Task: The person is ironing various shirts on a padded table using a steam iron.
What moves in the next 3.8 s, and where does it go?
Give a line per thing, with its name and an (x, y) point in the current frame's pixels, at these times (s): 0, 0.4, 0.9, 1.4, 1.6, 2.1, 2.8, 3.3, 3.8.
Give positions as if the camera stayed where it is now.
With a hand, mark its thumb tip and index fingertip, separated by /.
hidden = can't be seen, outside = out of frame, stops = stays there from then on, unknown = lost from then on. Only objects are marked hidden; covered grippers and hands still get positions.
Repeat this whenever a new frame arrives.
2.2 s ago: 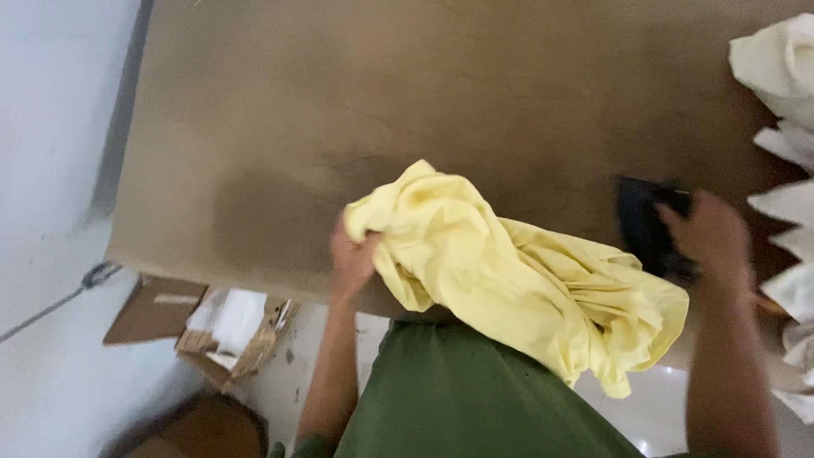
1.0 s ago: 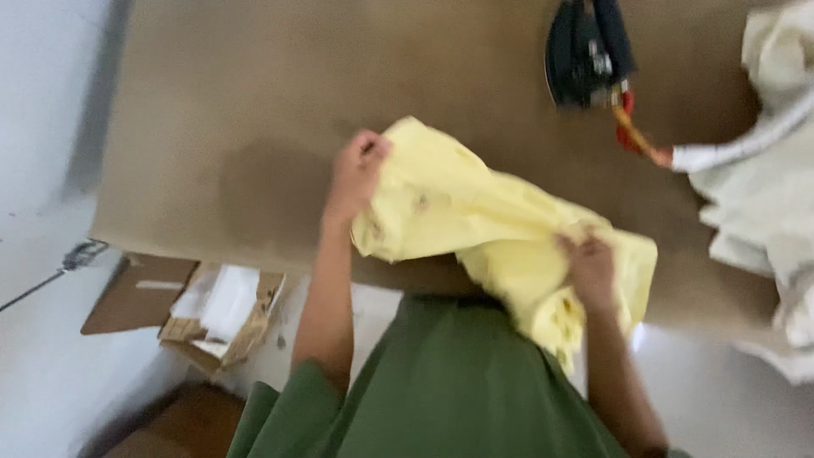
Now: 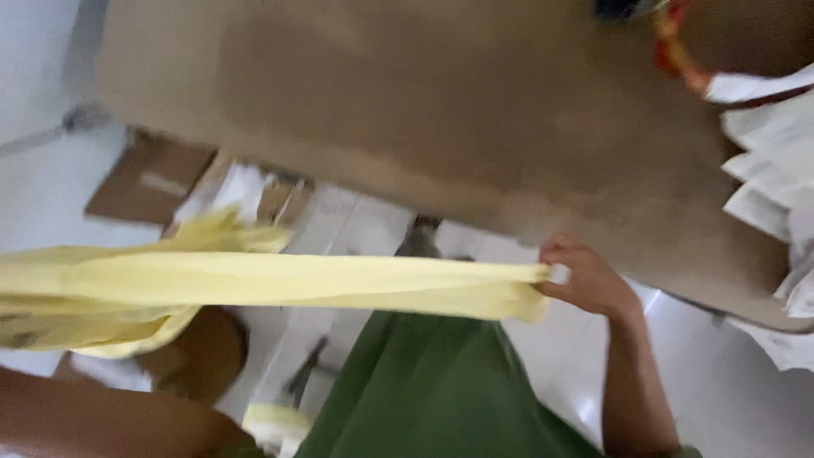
yellow embroidered long-sleeve shirt: (203, 280) (325, 135) (350, 118) (355, 117) (359, 122) (358, 126) (360, 123) (365, 123) (364, 108)
left hand: (33, 103)/(39, 116) (278, 7)/(248, 15) (305, 19)/(293, 26) (292, 20)/(289, 32) (299, 20)/(289, 36) (294, 15)/(288, 25) (303, 25)/(295, 39) (306, 17)/(305, 32) (329, 15)/outside
right hand: (536, 289)/(540, 269) (624, 185)/(644, 182) (581, 195)/(590, 208) (768, 149)/(744, 176) (666, 145)/(663, 156) (654, 153)/(659, 157) (694, 133)/(697, 136) (688, 147)/(687, 165) (685, 145)/(685, 162)

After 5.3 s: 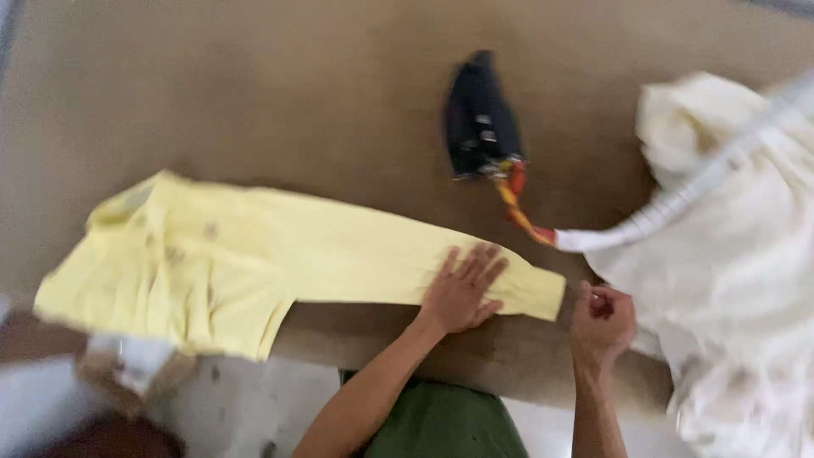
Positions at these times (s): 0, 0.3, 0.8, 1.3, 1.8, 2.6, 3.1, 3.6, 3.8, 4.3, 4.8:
yellow embroidered long-sleeve shirt: (248, 261) (245, 261) (245, 261) (245, 261) (245, 261) (245, 261) (266, 263) (245, 260) (228, 276) (247, 271) (247, 271)
black steam iron with hose: (481, 121) (481, 121) (532, 163) (536, 295) (512, 318) (437, 257) (311, 279) (254, 191) (222, 223) (303, 277) (512, 294)
left hand: (502, 307)/(504, 261) (498, 307)/(504, 261) (499, 306)/(506, 261) (481, 300)/(492, 253) (322, 320)/(331, 286) (281, 323)/(267, 289) (215, 191)/(194, 184) (170, 184)/(185, 182) (153, 191)/(163, 182) (257, 203)/(254, 164) (81, 249)/(49, 246)
right hand: (587, 287)/(595, 293) (486, 82)/(522, 62) (543, 151)/(566, 158) (533, 263)/(555, 273) (489, 315)/(516, 301) (401, 233)/(434, 220) (263, 279)/(309, 252) (213, 207)/(251, 193) (161, 216)/(199, 198) (249, 292)/(289, 269) (500, 264)/(520, 286)

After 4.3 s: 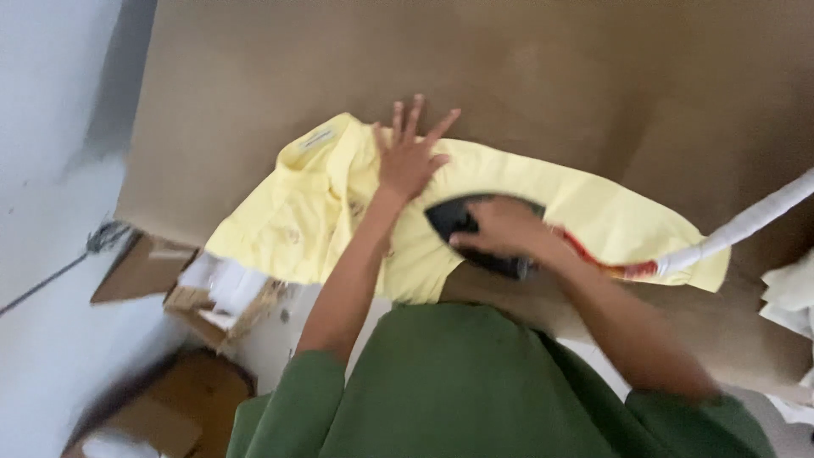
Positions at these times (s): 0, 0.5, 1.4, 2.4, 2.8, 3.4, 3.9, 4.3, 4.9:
yellow embroidered long-sleeve shirt: (407, 229) (407, 229) (553, 237) outside (666, 302) (681, 283) (661, 269) (659, 263) (670, 280)
black steam iron with hose: (486, 233) (706, 264) (722, 54) (722, 54) (722, 54) (722, 54) (722, 54) (722, 54) (659, 187)
left hand: (447, 154)/(453, 111) (261, 189)/(234, 184) (636, 243)/(621, 230) (463, 329)/(475, 314) (352, 229)/(333, 210) (325, 205)/(316, 217) (335, 189)/(322, 205) (343, 185)/(328, 214) (340, 202)/(332, 211)
right hand: (451, 245)/(473, 224) (715, 234)/(731, 257) (625, 132)/(621, 139) (795, 292)/(793, 293) (736, 201)/(737, 196) (718, 183)/(723, 209) (649, 198)/(663, 209) (776, 17)/outside (673, 180)/(685, 167)

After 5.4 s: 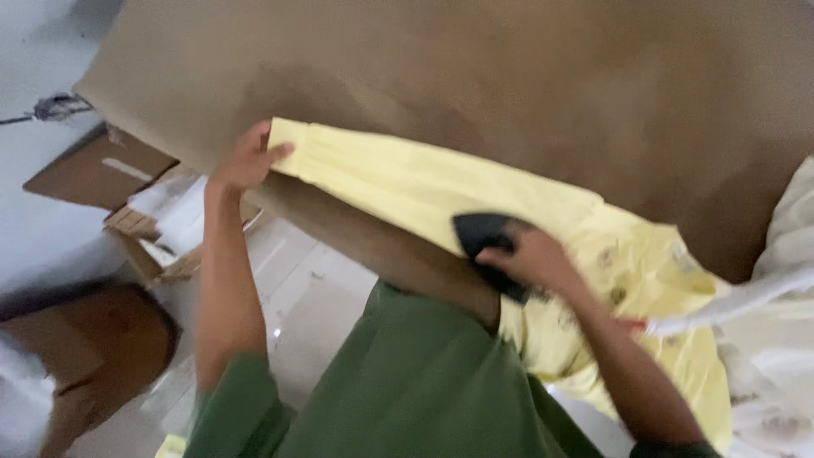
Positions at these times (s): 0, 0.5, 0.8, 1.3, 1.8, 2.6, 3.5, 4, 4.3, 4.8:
yellow embroidered long-sleeve shirt: (572, 248) (522, 229) (556, 248) (556, 248) (603, 297) (586, 285) (520, 318) (482, 299) (483, 226) (501, 232)
black steam iron with hose: (499, 252) (350, 188) (298, 152) (356, 182) (572, 175) hidden (668, 120) stops
left hand: (296, 143)/(288, 128) (289, 166)/(277, 134) (191, 183)/(180, 175) (276, 134)/(287, 112) (301, 159)/(306, 152) (499, 181)/(520, 164) (366, 216)/(362, 212) (252, 76)/(223, 94) (351, 28)/outside (306, 8)/outside
right hand: (476, 253)/(506, 246) (324, 190)/(356, 171) (253, 151)/(283, 135) (316, 174)/(345, 173) (565, 169)/(579, 189) unknown

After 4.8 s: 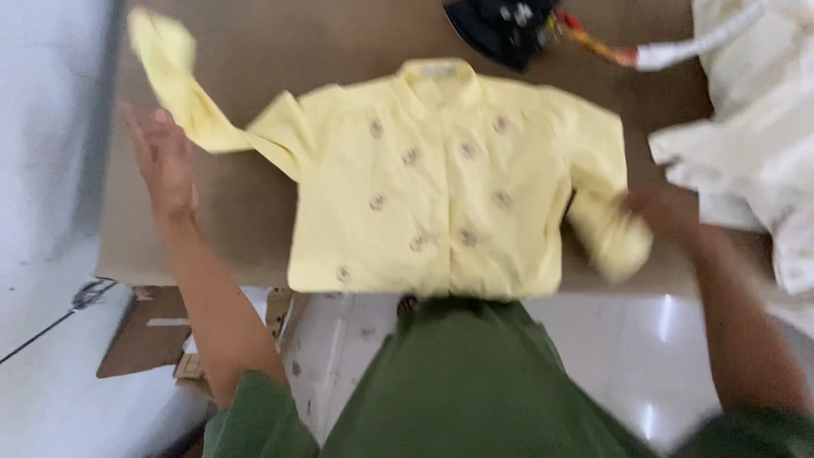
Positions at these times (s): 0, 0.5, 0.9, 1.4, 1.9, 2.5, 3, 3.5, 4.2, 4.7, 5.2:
yellow embroidered long-sleeve shirt: (432, 184) (424, 174) (434, 185) (434, 189) (437, 181) (430, 152) (430, 154) (434, 180) (435, 160) (436, 167) (435, 178)
black steam iron with hose: (500, 25) (500, 25) (500, 25) (500, 25) (500, 25) outside outside outside outside outside outside
left hand: (176, 110)/(128, 110) (294, 261)/(284, 268) (280, 266)/(269, 267) (284, 261)/(265, 253) (415, 113)/(408, 93) (414, 76)/(409, 65) (394, 166)/(392, 156) (427, 126)/(432, 117) (429, 103)/(421, 105) (440, 126)/(434, 116) (437, 126)/(429, 120)
right hand: (620, 208)/(622, 198) (536, 252)/(549, 257) (616, 266)/(613, 266) (584, 257)/(607, 246) (455, 116)/(452, 85) (466, 23)/(466, 2) (416, 22)/(450, 16) outside (448, 104)/(457, 108) (459, 96)/(465, 93) outside

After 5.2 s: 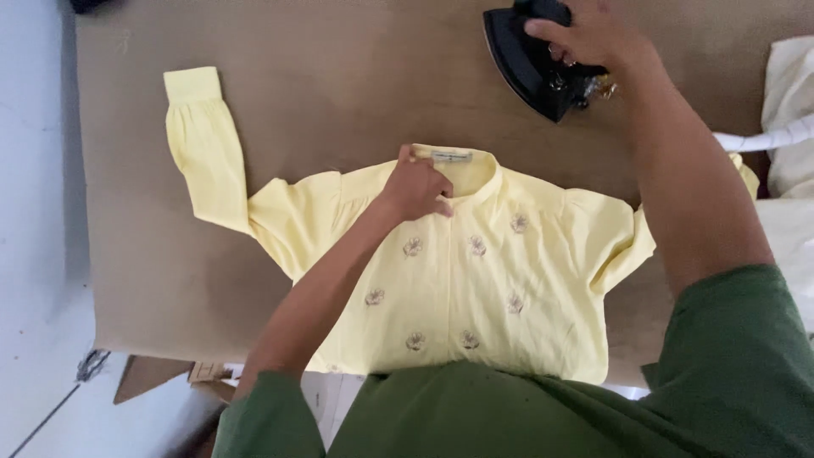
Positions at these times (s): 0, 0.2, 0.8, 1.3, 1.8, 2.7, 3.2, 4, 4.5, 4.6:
yellow embroidered long-sleeve shirt: (448, 267) (449, 258) (438, 272) (431, 266) (425, 279) (448, 261) (450, 272) (441, 257) (457, 271) (457, 271)
black steam iron with hose: (544, 60) (554, 52) (464, 268) (455, 271) (379, 213) (522, 353) (537, 244) (587, 361) (697, 321) (708, 311)
left hand: (453, 211)/(444, 200) (459, 200)/(447, 197) (458, 169)/(444, 170) (388, 149)/(380, 146) (393, 144)/(385, 143) (543, 186)/(534, 158) (547, 157)/(526, 156) (618, 229)/(604, 222) (425, 178)/(422, 171) (361, 169)/(345, 155)
right hand: (534, 23)/(550, 33) (556, 58)/(582, 69) (433, 251)/(466, 243) (433, 249)/(469, 238) (338, 212)/(371, 196) (516, 373)/(520, 342) (506, 224)/(521, 213) (556, 367)/(573, 355) (684, 280)/(735, 269) (672, 242)/(731, 224)

